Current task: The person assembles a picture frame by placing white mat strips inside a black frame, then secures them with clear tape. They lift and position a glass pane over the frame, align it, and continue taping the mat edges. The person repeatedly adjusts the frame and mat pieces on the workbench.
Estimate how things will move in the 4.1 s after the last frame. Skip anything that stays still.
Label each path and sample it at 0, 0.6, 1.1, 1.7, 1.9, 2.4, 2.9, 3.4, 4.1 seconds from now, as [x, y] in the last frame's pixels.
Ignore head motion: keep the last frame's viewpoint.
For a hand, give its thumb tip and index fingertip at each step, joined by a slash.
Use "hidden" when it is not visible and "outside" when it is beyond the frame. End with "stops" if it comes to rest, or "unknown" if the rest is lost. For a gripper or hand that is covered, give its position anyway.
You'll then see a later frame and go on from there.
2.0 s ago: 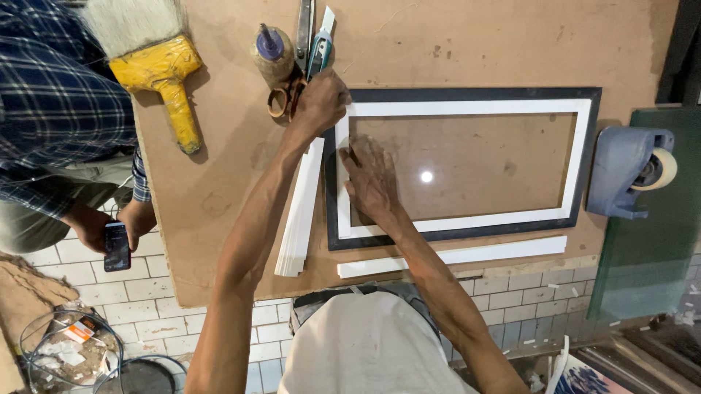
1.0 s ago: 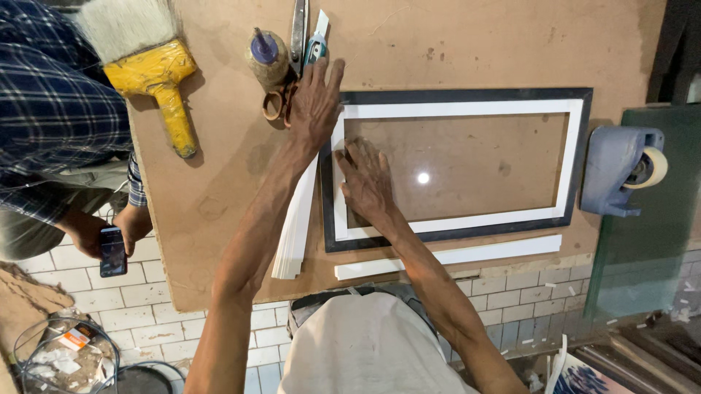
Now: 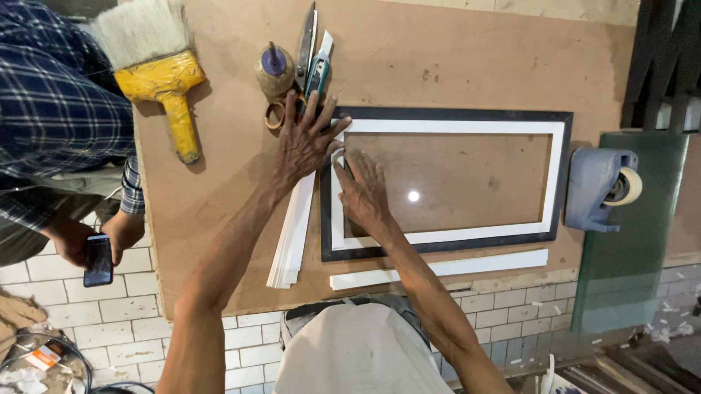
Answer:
piece of clear tape: hidden hidden hidden hidden hidden hidden [595, 220] [562, 242] [355, 267]
left hand: [350, 144]/[355, 112] [351, 136]/[347, 102] [327, 215]/[331, 185] [318, 258]/[304, 239] [316, 254]/[302, 238] [315, 251]/[301, 238] [319, 249]/[302, 233] [324, 243]/[316, 238] [363, 276]/[365, 260]
right hand: [340, 195]/[334, 160] [338, 195]/[331, 159] [434, 215]/[451, 191] [596, 212]/[587, 207] [598, 211]/[594, 205] [583, 221]/[586, 221] [590, 219]/[592, 220] [571, 251]/[560, 242] [368, 293]/[360, 272]

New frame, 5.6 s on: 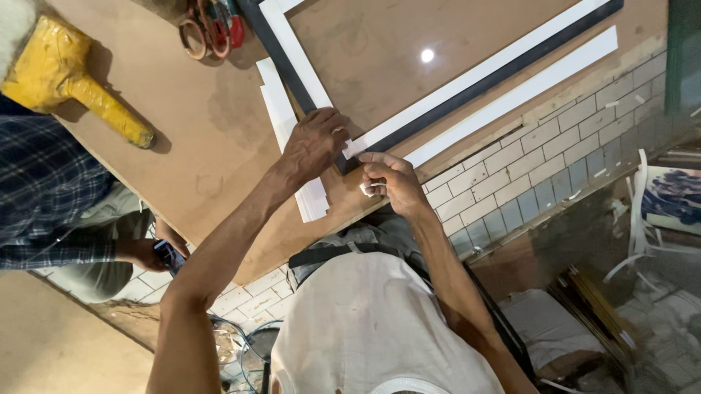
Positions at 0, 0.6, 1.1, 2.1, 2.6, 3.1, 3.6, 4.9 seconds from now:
left hand: [340, 146]/[344, 138] [326, 145]/[348, 131] [330, 160]/[351, 152] [355, 150]/[352, 138] [348, 155]/[351, 139] [373, 159]/[354, 132] [363, 160]/[349, 129] [438, 175]/[448, 157]
right hand: [369, 165]/[362, 161] [371, 164]/[361, 160] [375, 161]/[363, 161] [430, 206]/[422, 195] [448, 200]/[440, 189] [435, 193]/[428, 185] [445, 177]/[438, 170] [542, 108]/[538, 102]

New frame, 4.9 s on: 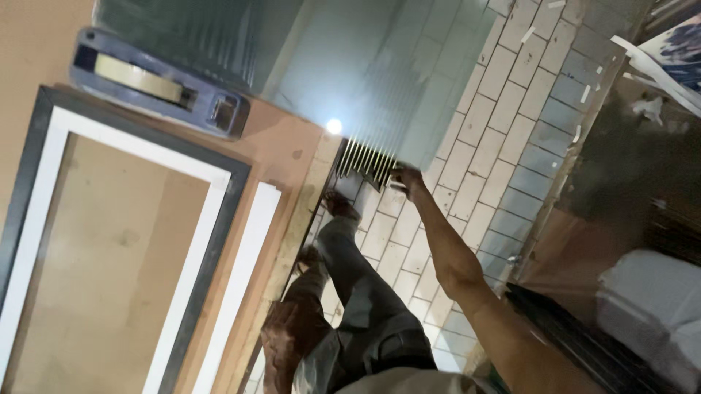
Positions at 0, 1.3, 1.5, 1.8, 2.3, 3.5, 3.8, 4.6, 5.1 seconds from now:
black picture frame with gold inner edge: hidden [386, 194] [236, 214] [115, 301] [118, 262] [137, 229] [128, 249] [112, 280] [105, 281]
left hand: [304, 323]/[301, 301] [243, 301]/[243, 289] [118, 388]/[130, 372] outside [170, 381]/outside outside outside outside [187, 389]/outside
right hand: [387, 162]/[385, 154] [516, 225]/[558, 210] [490, 193]/[494, 165] [290, 142]/[295, 116] [259, 147]/[231, 86] [224, 140]/[220, 120] [218, 156]/[197, 137] [249, 156]/[205, 109] [248, 157]/[234, 127]

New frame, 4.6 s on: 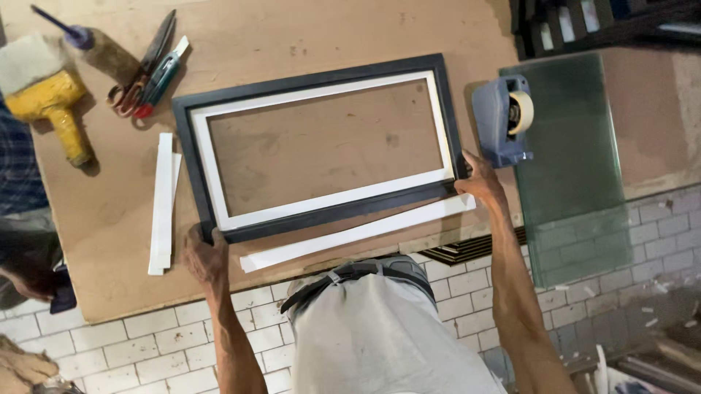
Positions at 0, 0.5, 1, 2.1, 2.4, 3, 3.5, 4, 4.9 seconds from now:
clear glass pane: hidden hidden hidden [549, 173] [541, 175] [577, 202] outside [622, 164] [454, 194]
left hand: [219, 229]/[205, 224] [235, 242]/[206, 225] [227, 246]/[205, 241] [415, 219]/[417, 200] [483, 251]/[489, 235] [566, 361]/[602, 333] outside [632, 19]/outside [75, 83]/[113, 70]
right hand: [454, 186]/[463, 145] [454, 186]/[465, 167] [457, 189]/[467, 176] [572, 274]/[568, 281] [584, 286]/[574, 286] [625, 346]/[612, 334] outside [628, 301]/[612, 290] [665, 192]/[700, 164]

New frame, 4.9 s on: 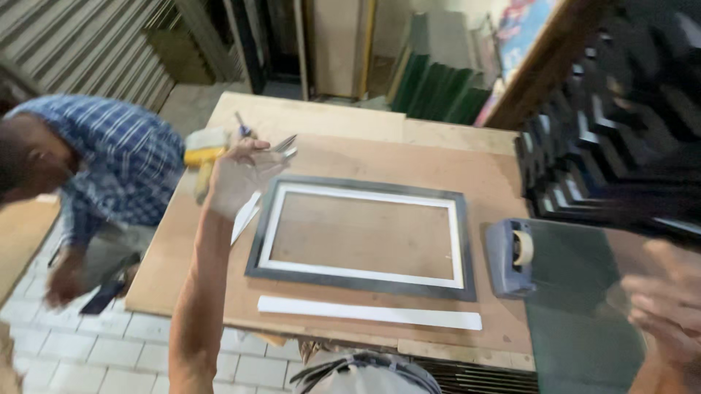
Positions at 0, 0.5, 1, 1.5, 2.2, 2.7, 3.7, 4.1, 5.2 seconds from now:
black picture frame with gold inner edge: [364, 236] [364, 236] [364, 236] [364, 236] [364, 236] [364, 236] [364, 236] [364, 236] [353, 247]
clear glass pane: [438, 257] [365, 261] [363, 245] [363, 241] [358, 244] stops
left hand: [245, 141]/[264, 142] [225, 241]/[233, 230] [273, 226]/[266, 223] [285, 226]/[270, 207] [280, 262]/[263, 236] [275, 266]/[262, 243] [275, 267]/[263, 244] [280, 261]/[266, 239] [275, 270]/[262, 245]
right hand: [617, 299]/[638, 276] [521, 258]/[500, 254] [473, 268]/[480, 255] [457, 256]/[464, 245] [463, 259]/[466, 245] [458, 291]/[462, 262] [443, 232]/[457, 207] [443, 224]/[455, 204] [457, 211]/[461, 210]

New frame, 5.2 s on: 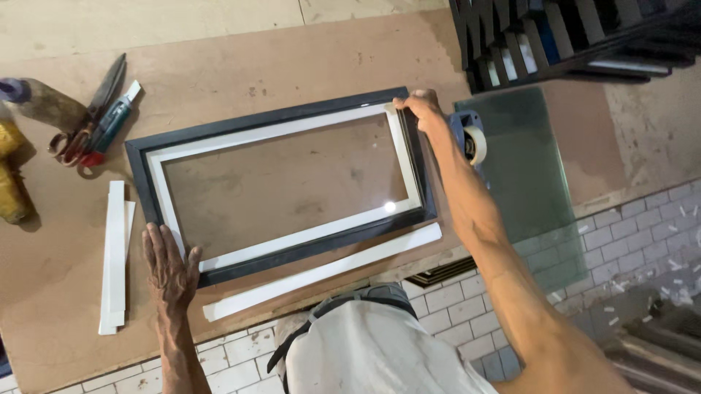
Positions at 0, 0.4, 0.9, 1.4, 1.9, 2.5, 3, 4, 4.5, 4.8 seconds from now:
left hand: [198, 248]/[163, 228] [196, 249]/[162, 227] [197, 248]/[160, 228] [198, 246]/[162, 225] [201, 248]/[165, 228] [204, 253]/[168, 233] [205, 248]/[167, 228] [179, 241]/[144, 224] [176, 253]/[151, 235] [172, 246]/[149, 230]
right hand: [389, 100]/[395, 96] [394, 103]/[397, 100] [416, 181]/[425, 170] [414, 202]/[428, 187] [393, 105]/[400, 106] [407, 102]/[406, 102] [400, 103]/[408, 104] [228, 194]/[226, 134] [216, 314]/[194, 278] [376, 240]/[390, 204]

